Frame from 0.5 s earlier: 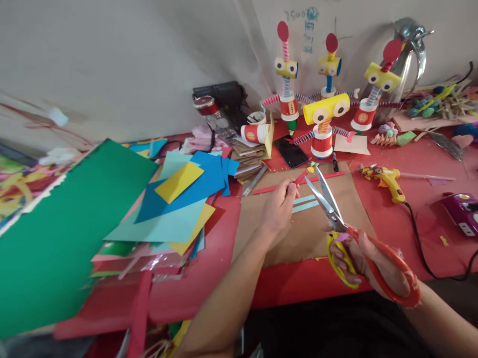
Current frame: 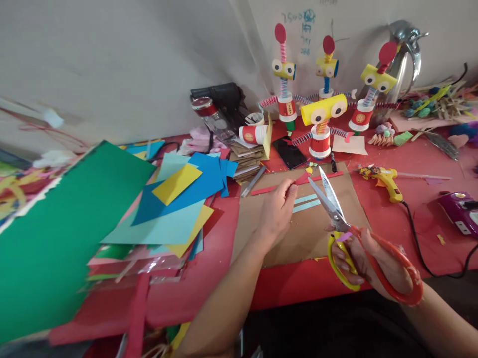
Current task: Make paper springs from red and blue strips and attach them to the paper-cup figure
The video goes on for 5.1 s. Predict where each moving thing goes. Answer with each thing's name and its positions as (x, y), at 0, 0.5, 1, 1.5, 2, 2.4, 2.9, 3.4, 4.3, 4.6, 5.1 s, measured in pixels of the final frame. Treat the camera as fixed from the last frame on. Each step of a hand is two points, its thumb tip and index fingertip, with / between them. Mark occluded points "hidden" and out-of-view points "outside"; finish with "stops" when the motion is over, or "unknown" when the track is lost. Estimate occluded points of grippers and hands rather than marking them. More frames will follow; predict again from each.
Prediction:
red paper strip: (299, 181) (303, 186) (303, 189) (295, 204) (295, 204) (295, 204) (295, 204) (305, 199) (305, 168) stops
light blue paper strip: (302, 207) (302, 207) (302, 207) (302, 207) (302, 207) (302, 207) (302, 207) (298, 203) (301, 173) (302, 175) (294, 177)
scissors with red and yellow handles: (341, 225) (345, 220) (364, 220) (358, 224) (333, 209) (272, 194) (194, 195) (205, 199) stops
left hand: (295, 183)/(297, 195) (299, 187)/(302, 193) (297, 191)/(300, 199) (259, 180)/(267, 175) (283, 205)/(286, 211) (271, 188)/(284, 192) (208, 177)/(203, 197) (296, 210)/(298, 194) (300, 196)/(305, 196) (292, 193)/(298, 189) (315, 190)/(314, 195)
right hand: (360, 228)/(342, 258) (371, 212)/(332, 230) (382, 221)/(340, 235) (365, 237)/(355, 218) (337, 225)/(330, 207) (299, 221)/(292, 199) (324, 195)/(316, 196) (318, 195)/(312, 198) (323, 183)/(322, 189) (321, 186)/(321, 191) (312, 193)/(315, 196)

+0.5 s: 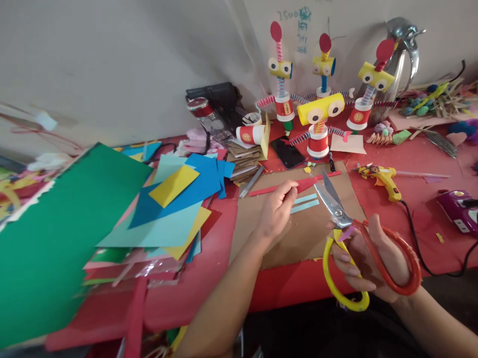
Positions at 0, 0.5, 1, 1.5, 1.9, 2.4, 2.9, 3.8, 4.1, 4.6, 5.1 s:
red paper strip: (301, 186) (301, 189) (293, 204) (293, 204) (293, 204) (293, 204) (303, 199) (303, 168) (304, 171) (306, 169) (330, 164)
light blue paper strip: (301, 207) (301, 207) (301, 207) (301, 207) (301, 207) (301, 207) (297, 204) (299, 173) (300, 174) (292, 177) (278, 188)
scissors with red and yellow handles: (343, 221) (363, 219) (357, 224) (332, 209) (269, 195) (191, 197) (202, 201) stops
left hand: (297, 188)/(300, 194) (295, 192)/(298, 200) (257, 181)/(265, 176) (282, 205)/(284, 211) (269, 189)/(281, 193) (205, 179)/(200, 198) (294, 210)/(296, 194) (299, 197)/(304, 196) (290, 193)/(296, 190) (313, 191)/(312, 195) (309, 190)/(304, 192)
right hand: (369, 212)/(331, 231) (381, 221)/(339, 235) (364, 237)/(353, 218) (336, 225)/(328, 207) (297, 223)/(289, 200) (322, 195)/(314, 196) (317, 195)/(310, 198) (322, 183)/(320, 188) (320, 186)/(319, 191) (310, 193)/(313, 197) (314, 190)/(313, 195)

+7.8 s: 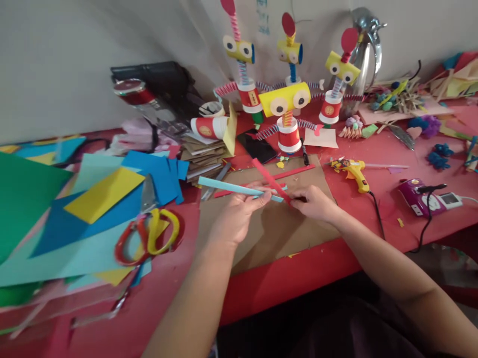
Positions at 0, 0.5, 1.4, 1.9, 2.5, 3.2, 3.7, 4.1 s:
red paper strip: (272, 181) (280, 194) (280, 194) (280, 194) (280, 194) (280, 194) (294, 164) (296, 164)
light blue paper strip: (240, 189) (252, 191) (255, 189) (256, 187) (258, 187) (242, 187) (251, 190) (254, 192)
yellow hot glue gun: (353, 170) (352, 168) (338, 200) (329, 208) (330, 206) (345, 171) stops
left hand: (276, 194)/(269, 193) (284, 189)/(281, 191) (285, 189)/(281, 191) (285, 189)/(282, 190) (284, 188)/(283, 191) (277, 185)/(278, 188) (283, 194)/(276, 193) (285, 193)/(278, 193)
right hand: (291, 203)/(285, 210) (353, 183)/(361, 177) (340, 221)/(337, 215) (338, 223)/(338, 226) (338, 221)/(342, 223) (292, 203)/(292, 209) (284, 186)/(284, 191) (283, 187)/(284, 191)

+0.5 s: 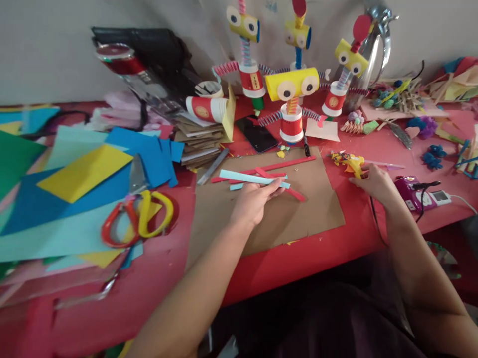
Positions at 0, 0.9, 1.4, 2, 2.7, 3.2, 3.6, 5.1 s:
red paper strip: (282, 185) (282, 185) (282, 185) (282, 185) (282, 185) (297, 155) stops
light blue paper strip: (254, 179) (257, 177) (257, 176) (259, 176) (245, 174) (254, 177) stops
yellow hot glue gun: (353, 164) (341, 192) (331, 199) (332, 198) (346, 166) stops
right hand: (352, 179)/(360, 173) (339, 213)/(336, 207) (337, 214)/(337, 218) (337, 212)/(340, 215) (293, 193)/(293, 199) (288, 175)/(287, 181) (287, 176)/(287, 181) (289, 185)/(289, 180)

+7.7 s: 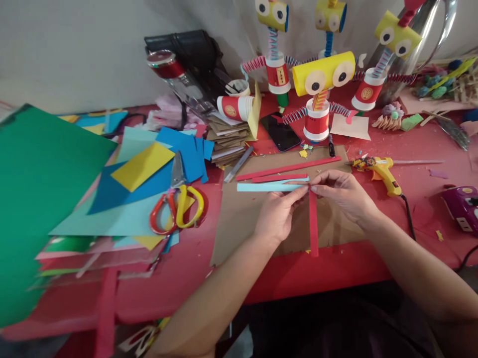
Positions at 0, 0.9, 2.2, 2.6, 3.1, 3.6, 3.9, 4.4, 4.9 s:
red paper strip: (314, 221) (307, 221) (310, 149) (313, 149) (323, 157) (322, 158) (325, 158) (313, 217) (304, 212)
right hand: (310, 189)/(312, 185) (313, 188)/(311, 187) (307, 186)/(312, 186) (310, 181)/(314, 184) (310, 183)/(313, 188) (310, 185)/(312, 189) (310, 191)/(311, 190) (316, 189)/(304, 191) (309, 186)/(304, 187)

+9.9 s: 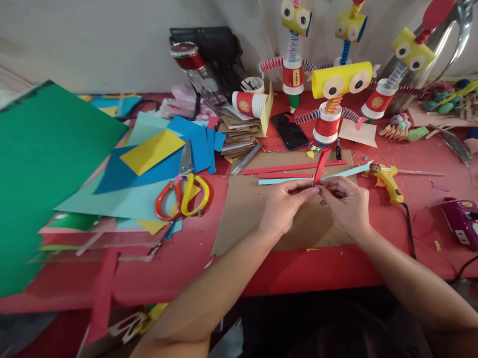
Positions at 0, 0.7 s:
red paper strip: (321, 167) (298, 163)

